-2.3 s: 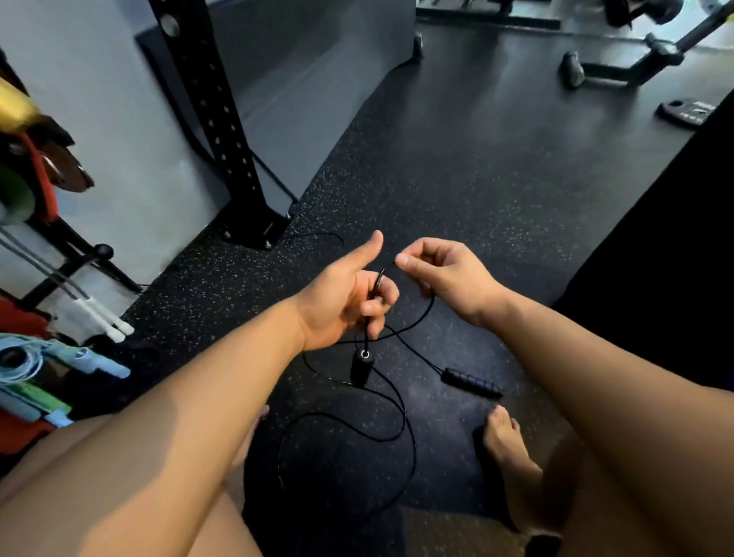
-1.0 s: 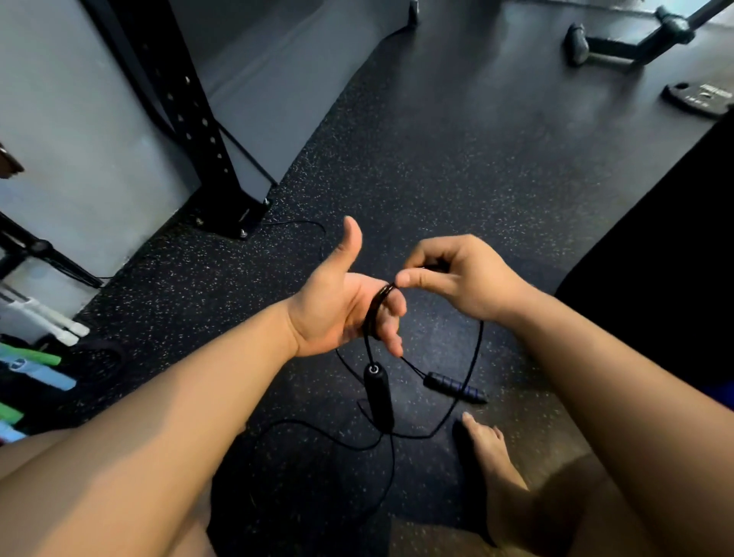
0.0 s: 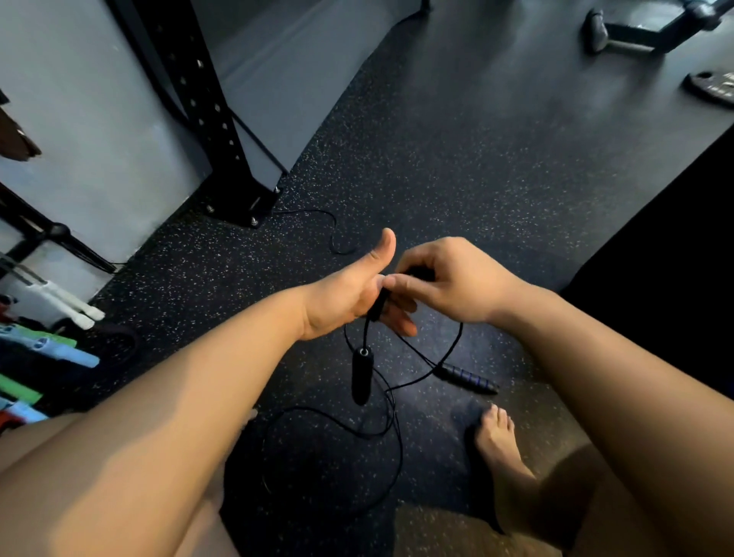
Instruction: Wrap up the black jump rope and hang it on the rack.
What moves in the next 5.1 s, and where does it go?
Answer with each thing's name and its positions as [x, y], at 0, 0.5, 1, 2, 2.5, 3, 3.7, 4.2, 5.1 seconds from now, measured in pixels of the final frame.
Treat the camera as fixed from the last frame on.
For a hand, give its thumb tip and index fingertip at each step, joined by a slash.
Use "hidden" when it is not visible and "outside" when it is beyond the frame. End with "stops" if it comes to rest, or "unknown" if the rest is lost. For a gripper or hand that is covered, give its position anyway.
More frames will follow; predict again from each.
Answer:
black jump rope: [364, 351] [366, 320] [356, 316] [383, 337] [332, 290] [369, 318] [337, 299] [340, 306] [370, 346]
left hand: [388, 224]/[421, 312] [328, 179]/[380, 260] [261, 169]/[361, 204] [308, 177]/[392, 254] [256, 159]/[353, 200] [271, 149]/[363, 233] [254, 161]/[313, 191] [244, 163]/[272, 187] [288, 160]/[371, 251]
right hand: [386, 280]/[400, 292] [404, 253]/[404, 272] [377, 293]/[378, 317] [407, 252]/[411, 284] [377, 300]/[383, 328] [423, 261]/[420, 290] [370, 313]/[383, 336] [367, 319]/[390, 335] [408, 251]/[421, 283]

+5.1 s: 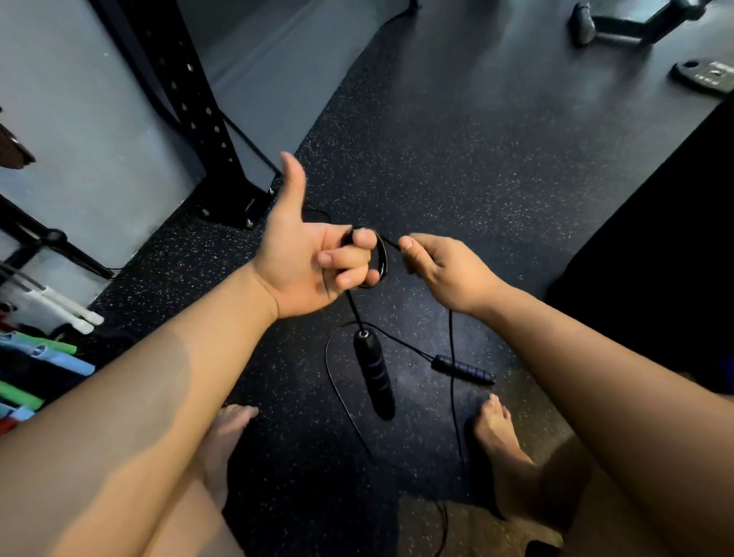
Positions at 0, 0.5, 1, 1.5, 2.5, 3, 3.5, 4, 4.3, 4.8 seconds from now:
black jump rope: [364, 335] [313, 231] [353, 288] [341, 290] [367, 287] [341, 242] [326, 241] [364, 283] [377, 286] [308, 217]
left hand: [277, 156]/[361, 242] [268, 156]/[332, 190] [354, 199]/[369, 315] [237, 153]/[360, 209] [350, 198]/[372, 315] [224, 149]/[346, 200] [284, 162]/[350, 212] [348, 196]/[369, 308] [294, 166]/[354, 278] [213, 144]/[317, 171]
right hand: [398, 242]/[412, 273] [357, 288]/[362, 317] [380, 251]/[407, 273] [379, 265]/[386, 300] [378, 249]/[411, 271] [378, 269]/[381, 297] [350, 286]/[354, 315] [374, 262]/[392, 272] [377, 241]/[382, 276] [363, 285]/[361, 310]

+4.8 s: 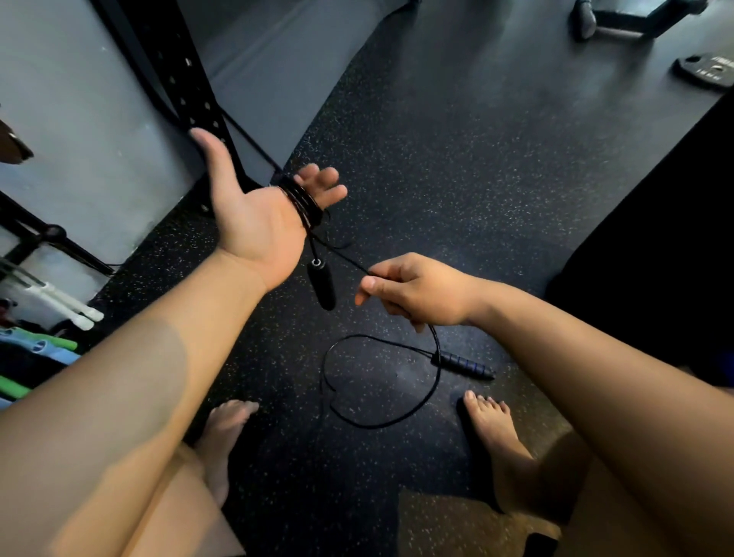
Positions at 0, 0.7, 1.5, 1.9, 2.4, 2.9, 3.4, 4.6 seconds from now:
black jump rope: [307, 211] [368, 276] [322, 234] [354, 297] [381, 271] [346, 232] [350, 262] [327, 245]
left hand: [212, 138]/[316, 165] [348, 190]/[375, 307] [305, 162]/[349, 205] [369, 208]/[366, 328] [286, 160]/[366, 264] [249, 158]/[369, 195] [340, 181]/[387, 288] [297, 159]/[351, 215]
right hand: [362, 279]/[361, 304] [377, 254]/[384, 266] [362, 274]/[364, 300] [378, 253]/[398, 277] [388, 242]/[385, 253] [383, 317]/[380, 326] [376, 258]/[384, 270] [372, 268]/[367, 276]

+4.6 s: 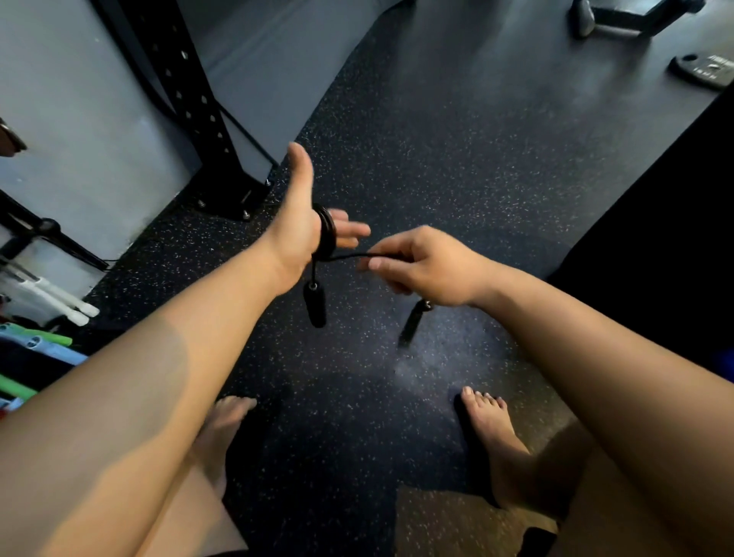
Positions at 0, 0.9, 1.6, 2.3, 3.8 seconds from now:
black jump rope: [326, 239] [367, 262] [322, 223] [362, 281] [347, 222]
left hand: [296, 152]/[350, 210] [268, 131]/[385, 236] [287, 140]/[351, 198] [356, 173]/[374, 303] [247, 143]/[372, 180]
right hand: [372, 263]/[367, 271] [398, 228]/[373, 281] [359, 275]/[348, 286] [370, 241]/[385, 258] [373, 291]/[373, 298]

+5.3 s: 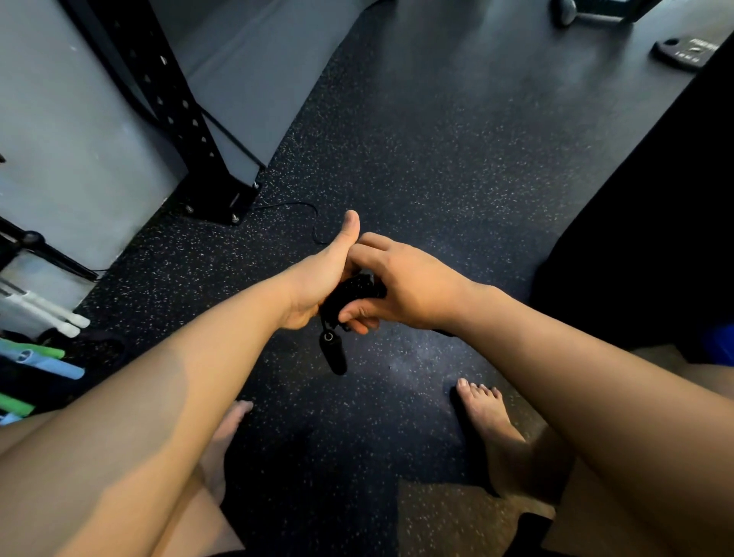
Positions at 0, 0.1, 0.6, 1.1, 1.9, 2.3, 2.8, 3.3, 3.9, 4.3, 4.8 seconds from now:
black jump rope: [349, 294] [348, 292] [361, 271] [372, 267] [332, 307] [333, 313] [327, 311] [304, 302] [188, 319] [39, 399] outside
left hand: [357, 212]/[384, 268] [361, 205]/[384, 260] [360, 205]/[343, 280] [381, 221]/[359, 272] [378, 242]/[348, 294] [376, 238]/[331, 300] [367, 242]/[329, 280] [290, 297]/[293, 270] [166, 320]/[157, 297] [10, 412]/outside outside
right hand: [340, 317]/[341, 276] [340, 312]/[339, 270] [334, 286]/[340, 256] [347, 272]/[357, 254] [359, 275]/[375, 268] [345, 307]/[348, 279] [334, 297]/[340, 276] [312, 287]/[307, 272] [200, 311]/[198, 289] [45, 393]/[38, 375] outside

